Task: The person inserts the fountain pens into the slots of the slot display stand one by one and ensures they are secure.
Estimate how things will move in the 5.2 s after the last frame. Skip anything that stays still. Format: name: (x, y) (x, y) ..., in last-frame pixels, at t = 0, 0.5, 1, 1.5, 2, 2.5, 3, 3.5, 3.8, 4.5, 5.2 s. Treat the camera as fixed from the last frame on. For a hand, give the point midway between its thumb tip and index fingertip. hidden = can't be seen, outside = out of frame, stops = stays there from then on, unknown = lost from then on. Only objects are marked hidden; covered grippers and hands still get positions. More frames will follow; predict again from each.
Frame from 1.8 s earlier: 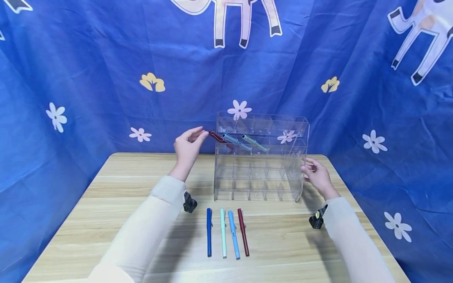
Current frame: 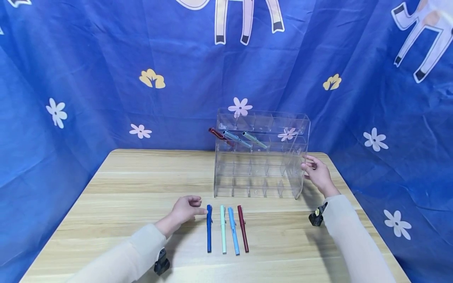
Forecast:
dark blue fountain pen: (210, 228) (210, 228) (202, 227) (198, 226) (204, 214) (226, 185) (239, 162) (243, 157) (246, 159) (252, 163) (253, 163)
left hand: (191, 207) (199, 214) (196, 216) (195, 216) (200, 201) (208, 172) (214, 156) (223, 155) (227, 157) (234, 160) (236, 160)

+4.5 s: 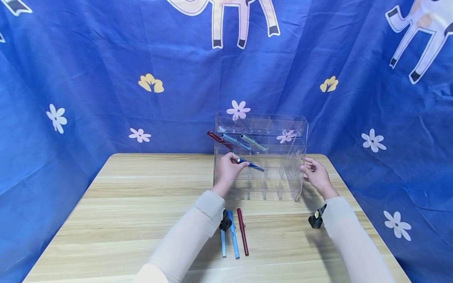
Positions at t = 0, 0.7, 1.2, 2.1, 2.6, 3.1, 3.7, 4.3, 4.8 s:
left hand: (233, 163) (234, 163) (232, 161) (230, 159) (210, 157) (191, 176) (196, 206) (210, 216) (212, 218)

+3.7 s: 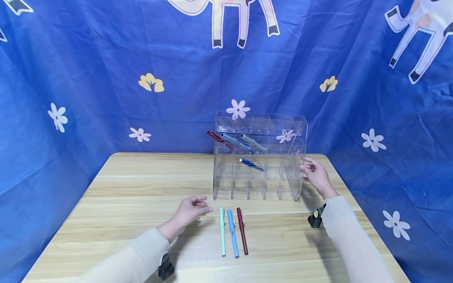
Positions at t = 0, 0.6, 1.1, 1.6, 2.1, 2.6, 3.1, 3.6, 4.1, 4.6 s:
mint green fountain pen: (222, 232) (222, 232) (222, 232) (217, 230) (216, 228) (217, 217) (223, 201) (215, 173) (215, 160) (225, 161)
left hand: (196, 205) (210, 216) (212, 218) (210, 219) (209, 216) (209, 204) (203, 190) (192, 170) (194, 161) (206, 161)

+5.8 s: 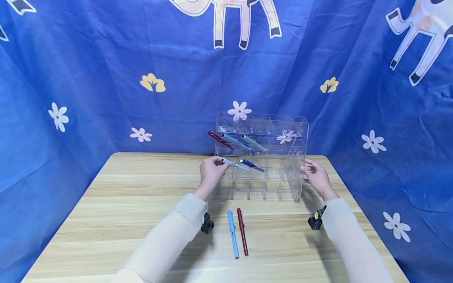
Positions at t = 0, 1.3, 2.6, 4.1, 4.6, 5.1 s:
left hand: (217, 163) (213, 160) (173, 165) (208, 213) (218, 220) (221, 221)

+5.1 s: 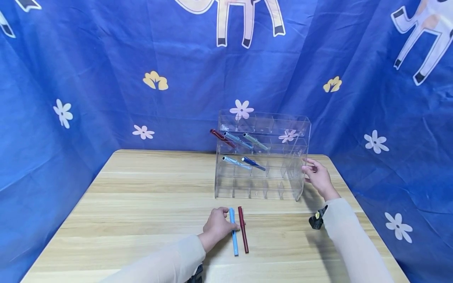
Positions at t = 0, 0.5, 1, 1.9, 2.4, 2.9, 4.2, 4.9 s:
light blue fountain pen: (234, 232) (226, 230) (224, 227) (218, 208) (211, 181) (201, 160) (221, 161) (222, 162)
left hand: (222, 219) (216, 220) (215, 219) (205, 196) (190, 176) (179, 159) (202, 161) (204, 161)

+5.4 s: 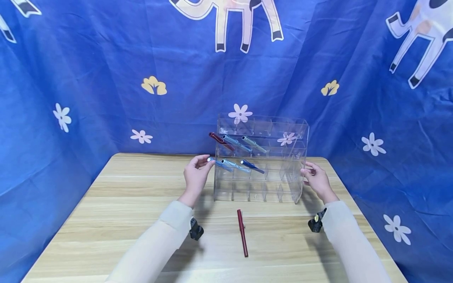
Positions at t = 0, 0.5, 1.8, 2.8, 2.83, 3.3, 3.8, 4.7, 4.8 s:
left hand: (200, 159) (200, 159) (182, 178) (216, 211) (217, 212) (227, 216) (232, 218) (231, 226) (232, 227)

